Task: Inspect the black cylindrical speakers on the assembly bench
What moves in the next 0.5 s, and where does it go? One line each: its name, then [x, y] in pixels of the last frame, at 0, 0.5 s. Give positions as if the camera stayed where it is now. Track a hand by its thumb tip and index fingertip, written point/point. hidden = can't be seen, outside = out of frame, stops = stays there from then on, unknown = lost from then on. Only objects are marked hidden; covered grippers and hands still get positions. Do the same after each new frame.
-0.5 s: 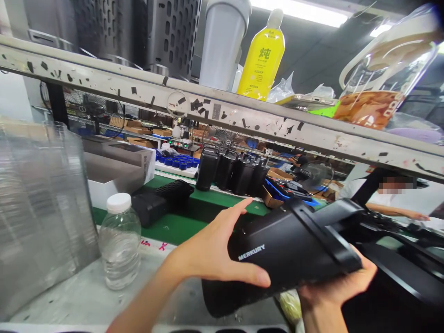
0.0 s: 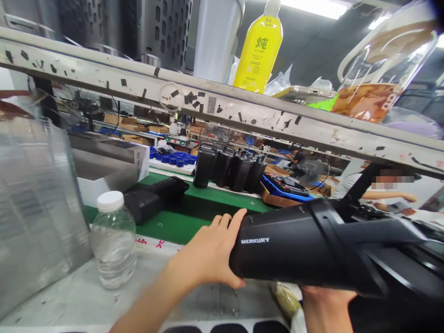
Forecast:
black cylindrical speaker: [305, 248] [256, 232]
left hand: [240, 291]/[244, 211] [245, 264]/[238, 228]
right hand: [348, 247]/[340, 252] [301, 214]/[288, 211]

